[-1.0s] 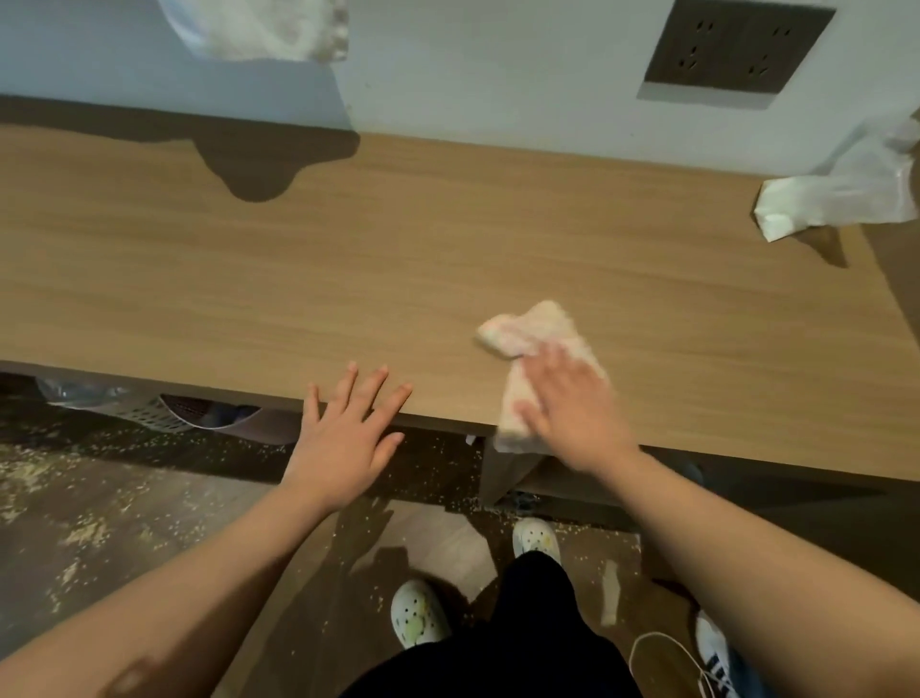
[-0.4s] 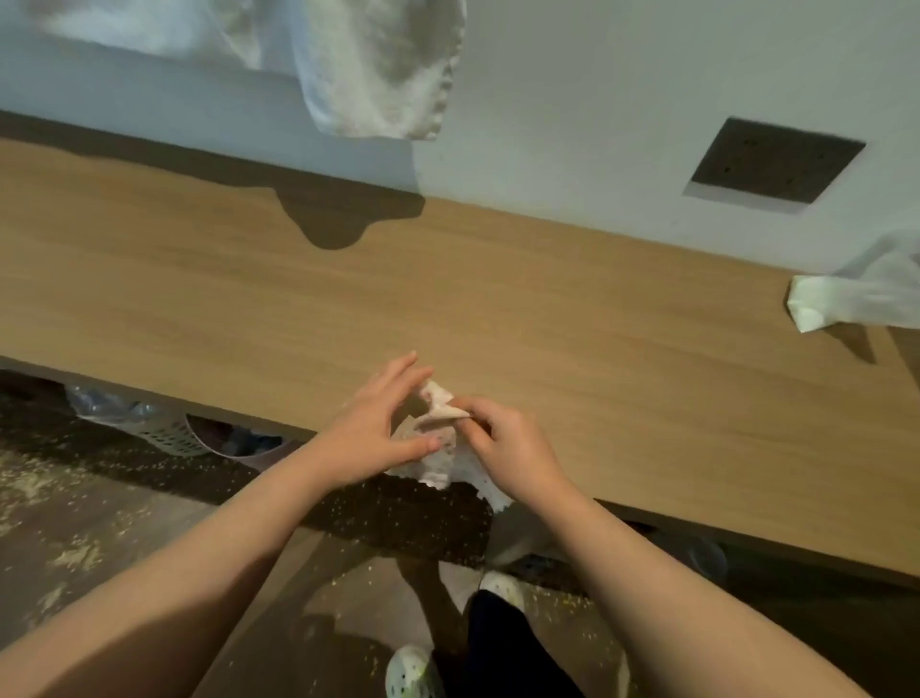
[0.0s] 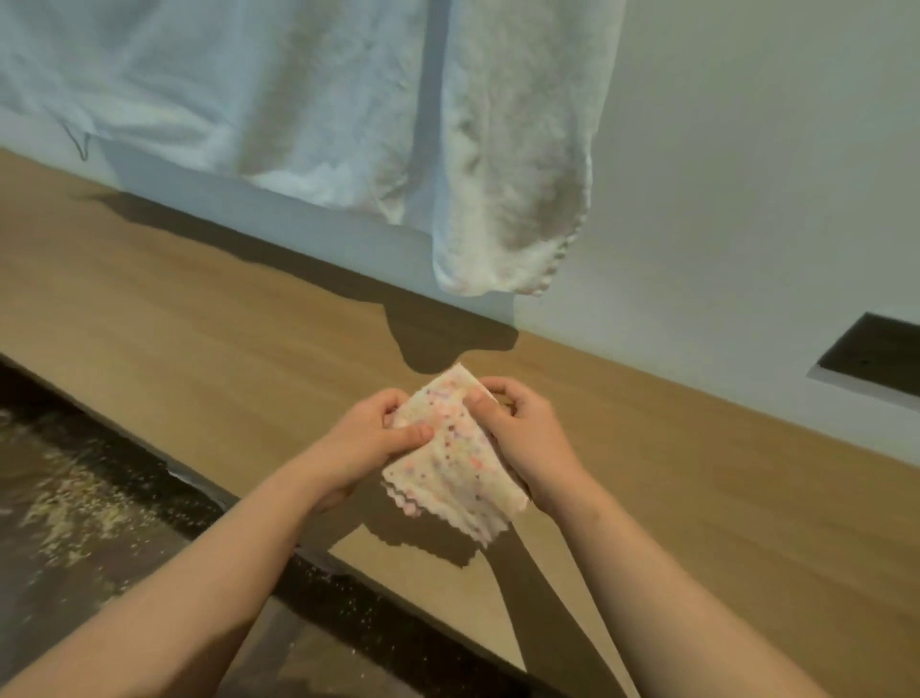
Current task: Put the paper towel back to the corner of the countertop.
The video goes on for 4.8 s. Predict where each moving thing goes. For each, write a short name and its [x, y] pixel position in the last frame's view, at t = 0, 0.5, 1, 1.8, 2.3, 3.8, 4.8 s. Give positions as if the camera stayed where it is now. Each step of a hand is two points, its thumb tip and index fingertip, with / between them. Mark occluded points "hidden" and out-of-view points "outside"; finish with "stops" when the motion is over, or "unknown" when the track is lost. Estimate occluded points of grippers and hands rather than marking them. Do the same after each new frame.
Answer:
white speckled paper towel: [454, 455] [279, 336] outside outside outside outside outside
left hand: [433, 430]/[425, 420] [255, 324]/[269, 320] outside outside outside outside outside
right hand: [466, 391]/[464, 386] [288, 326]/[292, 316] outside outside outside outside outside

